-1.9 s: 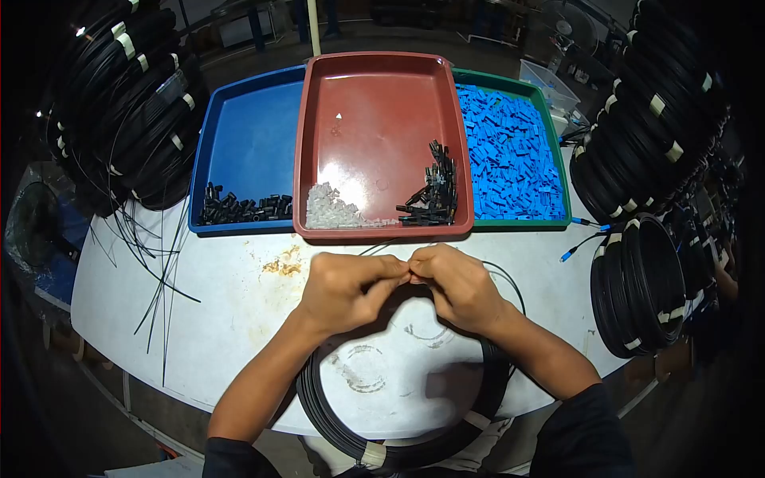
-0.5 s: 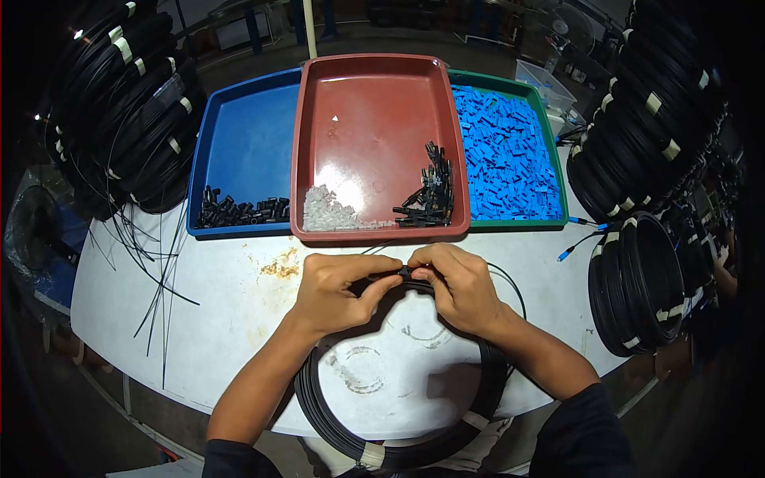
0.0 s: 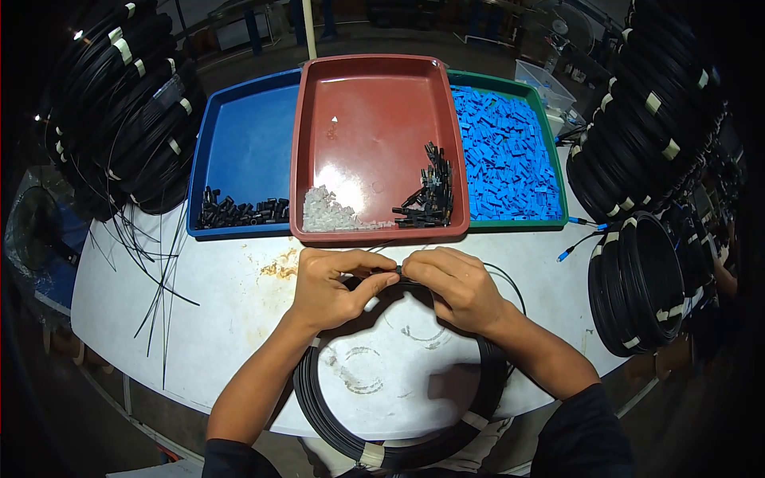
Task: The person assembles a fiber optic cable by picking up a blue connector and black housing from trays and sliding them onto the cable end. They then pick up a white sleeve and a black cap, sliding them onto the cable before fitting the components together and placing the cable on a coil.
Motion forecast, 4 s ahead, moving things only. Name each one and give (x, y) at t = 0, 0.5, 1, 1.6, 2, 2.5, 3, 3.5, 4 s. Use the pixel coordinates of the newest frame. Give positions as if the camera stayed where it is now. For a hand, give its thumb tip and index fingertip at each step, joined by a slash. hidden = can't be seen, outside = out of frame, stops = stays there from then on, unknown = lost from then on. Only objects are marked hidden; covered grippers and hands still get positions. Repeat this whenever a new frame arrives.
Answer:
left hand: (393, 278)/(393, 266) (383, 266)/(376, 263) (388, 275)/(391, 264) (394, 281)/(395, 268) (286, 184)/(295, 173) (312, 183)/(330, 174) (313, 182)/(326, 183) (312, 189)/(323, 188) (316, 191)/(321, 185)

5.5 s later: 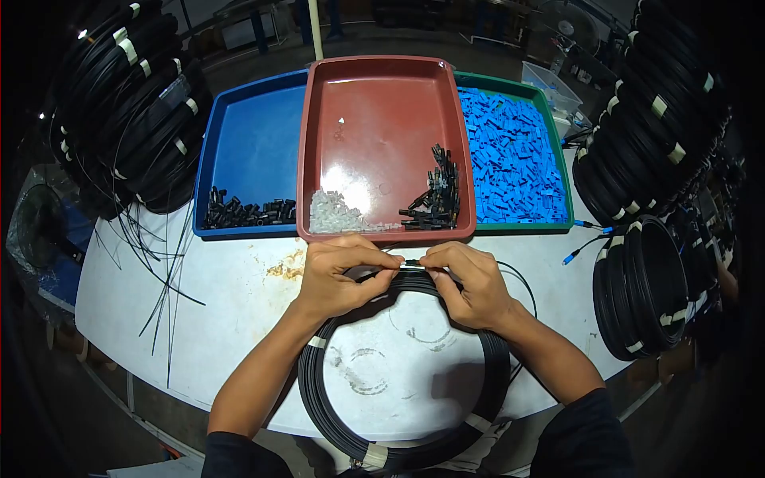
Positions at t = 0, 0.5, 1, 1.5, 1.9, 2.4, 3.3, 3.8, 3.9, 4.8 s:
coiled black cable with black connector end: (412, 263) (412, 266) (410, 269) (416, 272) (412, 285) (411, 285) (410, 278) (414, 260) (407, 266) (406, 259)
left hand: (390, 270)/(396, 258) (390, 276)/(396, 266) (393, 273)/(402, 229) (393, 277)/(399, 245) (399, 297)/(406, 276) (401, 298)/(404, 282) (401, 280)/(403, 271) (401, 255)/(396, 235) (410, 236)/(408, 219) (498, 176)/(513, 172)
right hand: (436, 270)/(429, 264) (437, 275)/(430, 267) (438, 278)/(428, 271) (429, 272)/(436, 262) (426, 287)/(424, 278) (427, 285)/(425, 277) (428, 282)/(420, 269) (435, 278)/(422, 263) stops

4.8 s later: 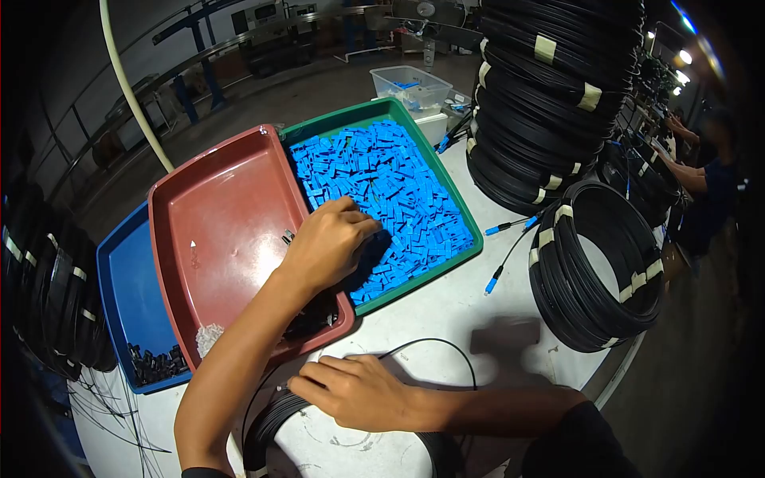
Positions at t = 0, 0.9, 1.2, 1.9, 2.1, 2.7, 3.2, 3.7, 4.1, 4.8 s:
coiled black cable with black connector end: (285, 390) (320, 315) (318, 318) (315, 325) (314, 327) (299, 364) (292, 412) (296, 414) (295, 415) (298, 420)
small translucent white cap: hidden (309, 317) (309, 313) (305, 325) (304, 326) (290, 366) (283, 414) hidden hidden hidden
blue connector housing: hidden hidden hidden hidden hidden (264, 274) (255, 397) (270, 415) (270, 419) hidden
left hand: (362, 241)/(377, 228) (376, 215)/(369, 198) (355, 221)/(376, 211) (363, 199)/(376, 189) (364, 204)/(372, 191) (263, 289)/(253, 266) (264, 405)/(255, 386) (288, 424)/(279, 414) (285, 423)/(277, 413) (283, 420)/(280, 415)
right hand: (324, 394)/(299, 381) (353, 323)/(337, 308) (350, 326)/(333, 312) (345, 338)/(328, 324) (342, 336)/(329, 326) (324, 367)/(312, 361) (313, 414)/(305, 408) (323, 414)/(299, 412) (323, 420)/(295, 415) (316, 424)/(294, 416)

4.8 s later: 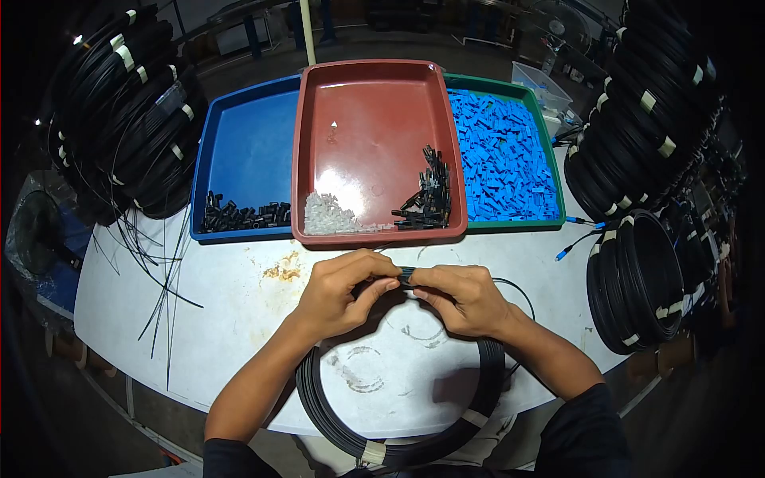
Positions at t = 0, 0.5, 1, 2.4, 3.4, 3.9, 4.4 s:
blue connector housing: hidden hidden (382, 270) (385, 278) (393, 281) (392, 281) (395, 296)
left hand: (389, 282)/(393, 274) (386, 283)/(396, 276) (394, 280)/(393, 253) (400, 293)/(372, 274) (400, 292)/(401, 257) (398, 287)/(396, 270) (400, 302)/(396, 288)
right hand: (419, 295)/(407, 278) (418, 296)/(410, 281) (422, 294)/(407, 277) (425, 282)/(425, 272) (418, 289)/(425, 277) (425, 283)/(432, 274) (437, 296)/(436, 294)

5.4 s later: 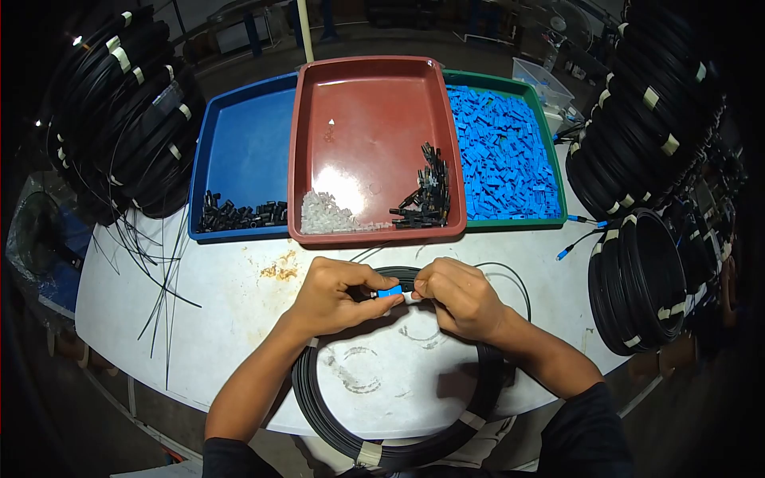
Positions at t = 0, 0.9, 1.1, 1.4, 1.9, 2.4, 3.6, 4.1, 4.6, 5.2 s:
left hand: (396, 295)/(392, 283) (386, 275)/(391, 261) (390, 294)/(396, 278) (392, 294)/(391, 284) (400, 304)/(403, 293) (392, 302)/(404, 293) (391, 303)/(396, 289) (398, 298)/(399, 287) stops
right hand: (430, 295)/(424, 291) (422, 276)/(426, 270) (421, 276)/(424, 270) (418, 293)/(416, 282) (419, 294)/(416, 288) (422, 296)/(418, 292) (416, 293)/(415, 286) (424, 285)/(417, 286) (420, 295)/(419, 292) (421, 292)/(420, 288)

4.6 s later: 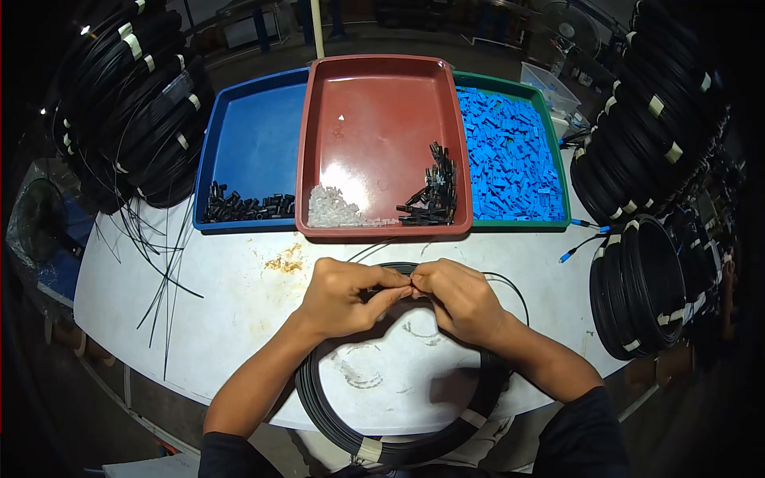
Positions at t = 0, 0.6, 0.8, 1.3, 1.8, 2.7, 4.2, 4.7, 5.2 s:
right hand: (426, 291)/(426, 287) (427, 287)/(427, 283) (436, 291)/(430, 289) (431, 288)/(428, 283) (432, 292)/(425, 287) (422, 290)/(423, 279) (421, 286)/(416, 275) (427, 294)/(427, 281) (429, 293)/(428, 283)

